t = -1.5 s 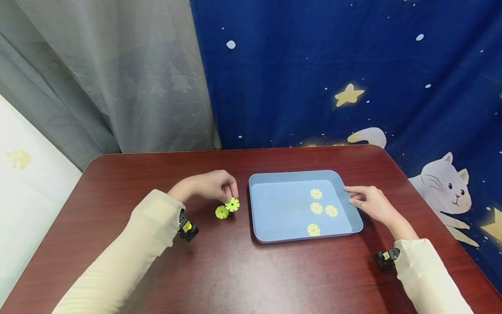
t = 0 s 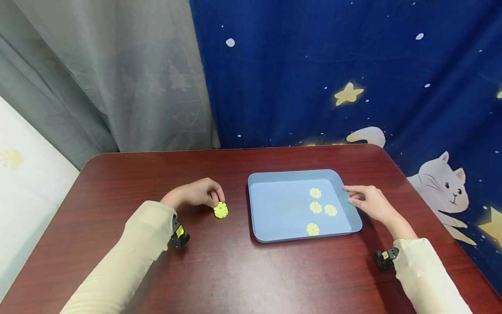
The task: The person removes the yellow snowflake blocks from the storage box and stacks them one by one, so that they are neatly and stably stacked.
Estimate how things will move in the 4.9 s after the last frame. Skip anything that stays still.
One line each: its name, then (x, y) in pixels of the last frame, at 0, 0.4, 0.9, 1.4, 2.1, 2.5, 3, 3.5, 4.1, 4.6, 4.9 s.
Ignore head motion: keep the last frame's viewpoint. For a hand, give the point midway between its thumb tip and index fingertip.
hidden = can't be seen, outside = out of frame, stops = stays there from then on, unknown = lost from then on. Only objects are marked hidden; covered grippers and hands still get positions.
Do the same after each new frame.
left hand: (213, 204) (214, 205) (213, 207) (213, 206) (215, 208) (219, 201) (243, 193) (269, 196) (295, 206) (304, 218) (306, 224)

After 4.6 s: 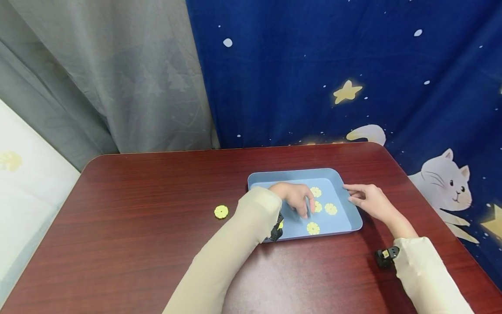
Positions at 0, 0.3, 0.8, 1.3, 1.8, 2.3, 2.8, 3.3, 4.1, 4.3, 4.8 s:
yellow snowflake block: (313, 229) (313, 229) (313, 229) (313, 228) (312, 228) (311, 227) (306, 221) (297, 215) (280, 208) (275, 207) (259, 204)
left hand: (305, 216) (306, 222) (308, 227) (306, 228) (304, 227) (305, 224) (301, 217) (292, 211) (275, 205) (269, 203) (252, 199)

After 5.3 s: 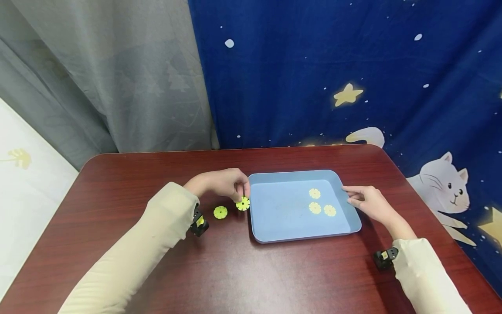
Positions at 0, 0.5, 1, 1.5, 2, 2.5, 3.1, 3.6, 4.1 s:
yellow snowflake block: (243, 204) (227, 205) (219, 210) stops
left hand: (237, 199) (220, 201) (213, 205) (212, 207) (213, 208) (213, 209) (213, 207) (222, 201) (246, 196)

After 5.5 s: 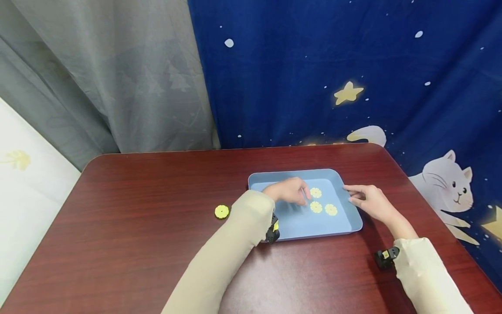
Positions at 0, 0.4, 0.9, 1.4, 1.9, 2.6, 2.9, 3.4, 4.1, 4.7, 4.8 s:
yellow snowflake block: (316, 207) (316, 207) (316, 207) (316, 207) (316, 207) (316, 207) (315, 206) (313, 204) (304, 197) (289, 190) (287, 190)
left hand: (304, 202) (308, 205) (310, 206) (310, 207) (310, 207) (310, 207) (309, 206) (306, 203) (298, 195) (284, 186) (282, 186)

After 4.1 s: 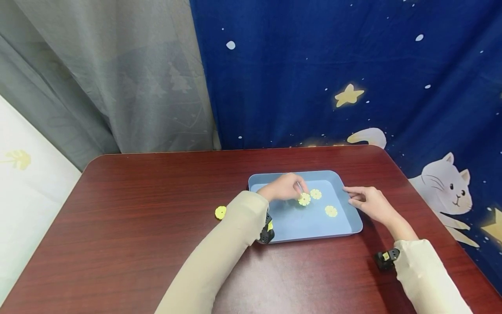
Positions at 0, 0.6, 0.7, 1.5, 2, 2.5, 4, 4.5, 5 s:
yellow snowflake block: (304, 199) (290, 192) (288, 192) (264, 189) (251, 191) (235, 198) (223, 210) stops
left hand: (298, 196) (284, 187) (282, 187) (258, 185) (244, 187) (229, 194) (214, 206) stops

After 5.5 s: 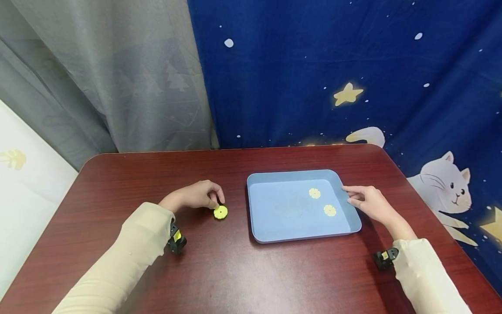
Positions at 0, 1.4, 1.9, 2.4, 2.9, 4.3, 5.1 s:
left hand: (213, 205) (283, 195) (298, 194) (305, 194) (308, 192) (308, 196) (303, 191)

